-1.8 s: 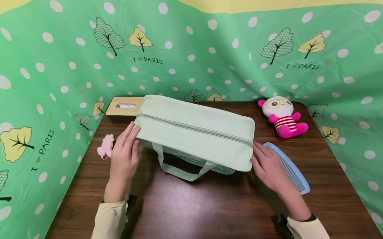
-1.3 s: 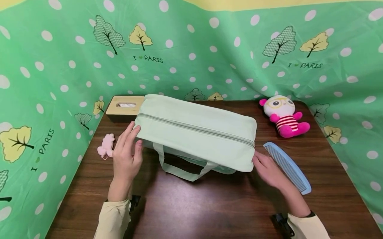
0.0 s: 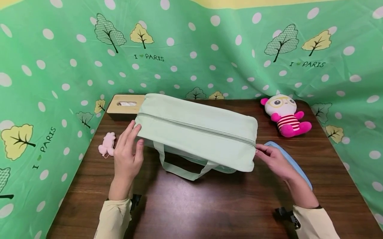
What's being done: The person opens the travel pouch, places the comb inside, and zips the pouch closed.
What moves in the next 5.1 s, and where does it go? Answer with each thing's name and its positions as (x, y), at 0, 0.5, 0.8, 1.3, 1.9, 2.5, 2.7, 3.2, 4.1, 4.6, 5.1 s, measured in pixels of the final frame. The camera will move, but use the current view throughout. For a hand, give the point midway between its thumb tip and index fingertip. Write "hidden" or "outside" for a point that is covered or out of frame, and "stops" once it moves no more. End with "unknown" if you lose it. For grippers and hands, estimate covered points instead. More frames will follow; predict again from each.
right hand: (260, 149) (260, 150) (257, 151) (258, 149) (264, 149) (268, 148) (268, 148) (274, 146) (274, 145) (270, 147) (265, 144)

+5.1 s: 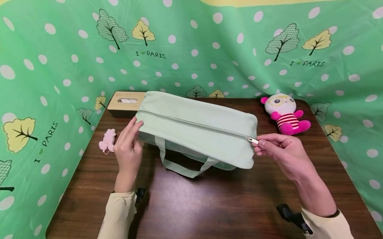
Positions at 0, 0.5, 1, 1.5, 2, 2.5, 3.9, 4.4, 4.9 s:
right hand: (266, 141) (257, 138) (252, 135) (244, 132) (235, 129) (225, 126) (205, 117) (200, 117) (195, 114)

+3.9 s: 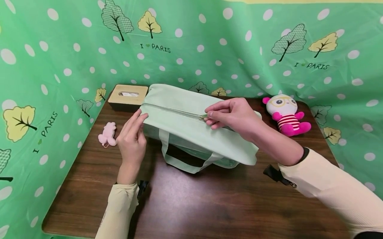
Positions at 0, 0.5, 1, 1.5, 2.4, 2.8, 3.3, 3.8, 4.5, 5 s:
right hand: (213, 114) (207, 114) (201, 111) (196, 108) (186, 104) (183, 102) (177, 101) (167, 97) (156, 95) (165, 89)

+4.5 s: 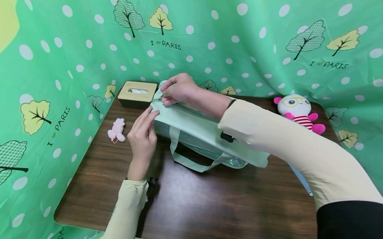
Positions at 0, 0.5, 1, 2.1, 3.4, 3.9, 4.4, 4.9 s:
light blue comb: (302, 179) (302, 179) (302, 179) (296, 161) (297, 145) (296, 126) (296, 120) (290, 117)
right hand: (166, 93) (176, 86) (265, 71) (302, 155) (301, 145) (304, 130) (305, 123) (298, 120)

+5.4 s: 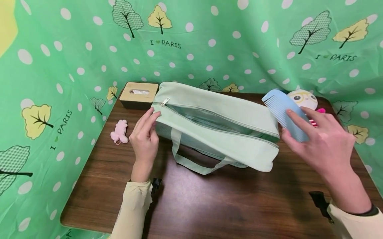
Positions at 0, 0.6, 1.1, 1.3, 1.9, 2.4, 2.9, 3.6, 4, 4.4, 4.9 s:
light blue comb: (287, 116) (278, 119) (271, 121) (265, 120) (233, 117) (215, 119) (208, 117) (206, 117) (205, 117) hidden hidden
right hand: (297, 119) (290, 123) (281, 125) (274, 124) (241, 121) (222, 124) (215, 120) (214, 120) (215, 120) (214, 118) (204, 112)

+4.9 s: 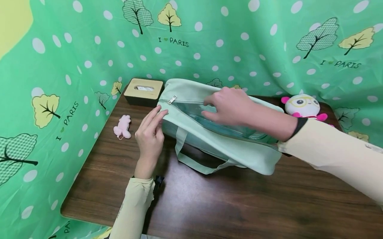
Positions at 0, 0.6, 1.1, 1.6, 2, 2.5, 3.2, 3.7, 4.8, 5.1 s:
right hand: (211, 110) (186, 110) (182, 105) (184, 104) (186, 104) (188, 104) (191, 104) (192, 105) (196, 106) (198, 106)

